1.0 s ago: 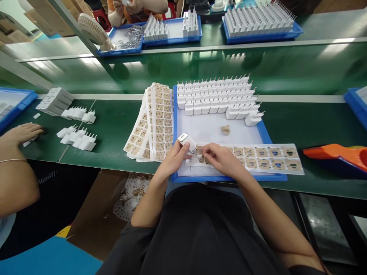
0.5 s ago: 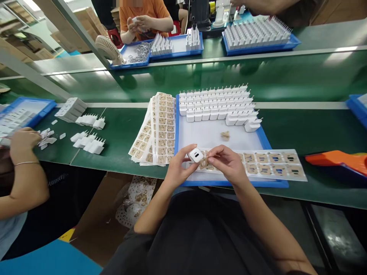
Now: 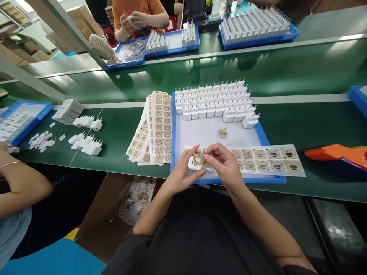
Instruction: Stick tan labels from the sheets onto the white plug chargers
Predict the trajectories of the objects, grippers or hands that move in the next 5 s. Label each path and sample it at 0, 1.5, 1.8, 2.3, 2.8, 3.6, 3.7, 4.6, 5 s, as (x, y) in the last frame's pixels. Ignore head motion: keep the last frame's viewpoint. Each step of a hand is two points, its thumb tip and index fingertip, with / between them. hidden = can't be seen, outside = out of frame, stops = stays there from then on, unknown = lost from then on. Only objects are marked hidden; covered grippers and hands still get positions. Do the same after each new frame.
white plug charger: (196, 161) (198, 162) (197, 162) (197, 161) (197, 161) (195, 164) (195, 164) (153, 142) (101, 125)
tan label: (198, 159) (199, 162) (198, 162) (197, 161) (197, 161) (195, 167) (195, 165) (223, 132) hidden
left hand: (205, 169)/(201, 147) (203, 169)/(201, 154) (202, 169)/(201, 154) (202, 168)/(201, 154) (199, 167)/(199, 155) (197, 165)/(197, 159) (198, 165)/(196, 159) (156, 148)/(146, 138) (107, 123)/(103, 125)
right hand: (204, 155)/(206, 156) (203, 156)/(205, 157) (202, 156)/(204, 157) (202, 157)/(202, 157) (194, 164)/(197, 154) (199, 160)/(197, 158) (199, 160)/(196, 157) (226, 134)/(227, 127) (221, 139)/(219, 134)

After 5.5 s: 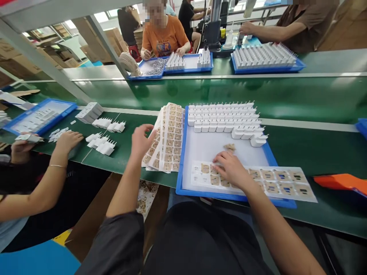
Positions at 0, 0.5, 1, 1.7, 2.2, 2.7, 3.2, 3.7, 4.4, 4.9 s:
white plug charger: (259, 141) (259, 141) (259, 141) (259, 141) (258, 142) (207, 164) (211, 169) stops
long strip of label sheet: (252, 180) (254, 182) (252, 181) (242, 176) (238, 177) (244, 178) stops
tan label: hidden (206, 172) (209, 170) (223, 168) (226, 168) (216, 180) (216, 171) (215, 168) (212, 168) (210, 168)
left hand: (155, 131)/(153, 128) (199, 169)/(201, 164) (208, 165)/(203, 159) (215, 150)/(219, 143) (254, 143)/(258, 141) (212, 169)/(203, 159) (211, 176)/(212, 163) (211, 174)/(208, 162) stops
right hand: (215, 164)/(214, 163) (214, 167)/(213, 168) (210, 167)/(206, 166) (229, 173)/(228, 174) (232, 172)/(231, 174) (222, 175)/(220, 175) (220, 165)/(220, 167) (220, 162)/(221, 164) (218, 162)/(219, 163) (215, 162)/(217, 163)

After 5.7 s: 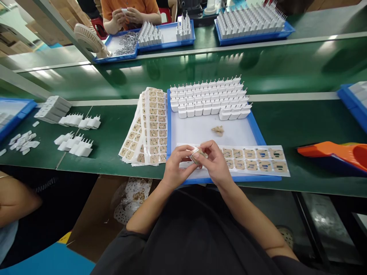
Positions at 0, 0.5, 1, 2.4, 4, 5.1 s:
white plug charger: (195, 155) (195, 155) (195, 156) (94, 124) hidden hidden
long strip of label sheet: (232, 160) (232, 160) (232, 160) (232, 158) (209, 164) (206, 163)
left hand: (197, 163)/(193, 153) (197, 161)/(193, 157) (197, 163)/(191, 154) (111, 122)/(101, 120) (183, 128)/(186, 119) unknown
right hand: (193, 156)/(199, 150) (198, 152)/(198, 150) (196, 156)/(197, 150) (202, 148)/(200, 145) (208, 144)/(208, 144) (205, 143)/(205, 144)

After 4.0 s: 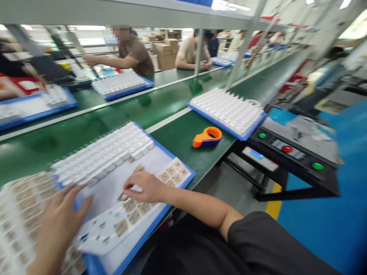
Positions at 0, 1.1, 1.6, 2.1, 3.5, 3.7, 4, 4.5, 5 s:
white plug charger: hidden hidden (110, 212) (116, 214) (106, 219) (106, 220) (106, 220) (102, 222) (96, 224)
long strip of label sheet: (140, 208) (143, 206) (156, 186) stops
tan label: (123, 197) (127, 196) (128, 219) (128, 223) (116, 211) (117, 211) (116, 212) (115, 214) (111, 214)
right hand: (123, 193)/(125, 192) (124, 192)/(126, 193) (126, 212)/(129, 208) (125, 218)/(128, 216) (118, 200)/(120, 198) (117, 200)/(121, 198) (117, 201)/(120, 199) (115, 207)/(118, 201) (109, 223)/(111, 207)

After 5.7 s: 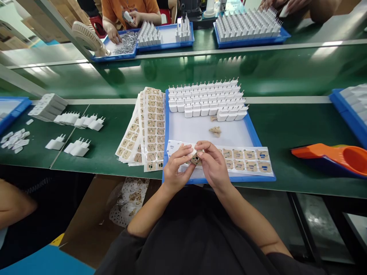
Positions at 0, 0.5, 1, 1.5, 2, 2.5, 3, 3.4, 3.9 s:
white plug charger: (194, 155) (193, 157) (143, 136) (93, 125) (95, 127) stops
long strip of label sheet: (220, 158) (220, 158) (220, 158) (221, 156) (222, 162) (226, 160) (224, 159) (209, 154) (211, 154)
tan label: (195, 160) (193, 159) (205, 133) hidden hidden hidden hidden hidden hidden
left hand: (196, 163)/(193, 158) (196, 164)/(189, 152) (151, 140)/(145, 129) (100, 126)/(92, 130) (174, 142)/(172, 134) (188, 151)/(185, 133) (188, 148)/(187, 135) (179, 133)/(181, 119) (190, 120)/(190, 113)
right hand: (198, 153)/(197, 150) (199, 159)/(198, 160) (213, 138)/(211, 127) (210, 141)/(208, 135) (200, 151)/(198, 150) (202, 146)/(200, 145) (195, 154)/(194, 156) (203, 152)/(202, 154) (206, 148)/(204, 149)

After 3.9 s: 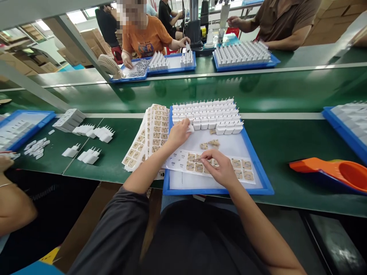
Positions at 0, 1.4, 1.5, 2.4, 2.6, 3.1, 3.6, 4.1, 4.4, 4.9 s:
white plug charger: (190, 126) (188, 164) (188, 164) (190, 165) (189, 164) (189, 163) (187, 165) (186, 165) (187, 166) (178, 157)
tan label: (198, 160) (194, 163) (193, 163) (192, 165) (191, 164) (189, 163) (187, 167) (187, 168) (188, 167) (207, 145)
left hand: (190, 133)/(190, 127) (195, 170)/(193, 156) (194, 170)/(192, 156) (194, 171)/(193, 156) (194, 171)/(193, 156) (190, 170)/(187, 156) (190, 171)/(186, 160) (191, 171)/(185, 164) (192, 173)/(187, 162) (182, 162)/(175, 150)
right hand: (203, 159)/(201, 160) (199, 158)/(200, 159) (199, 158)/(200, 159) (196, 159)/(198, 158) (196, 159)/(198, 159) (190, 163)/(192, 157) (191, 160)/(191, 159) (192, 164)/(190, 161) (193, 162)/(191, 159) (212, 145)/(211, 143)

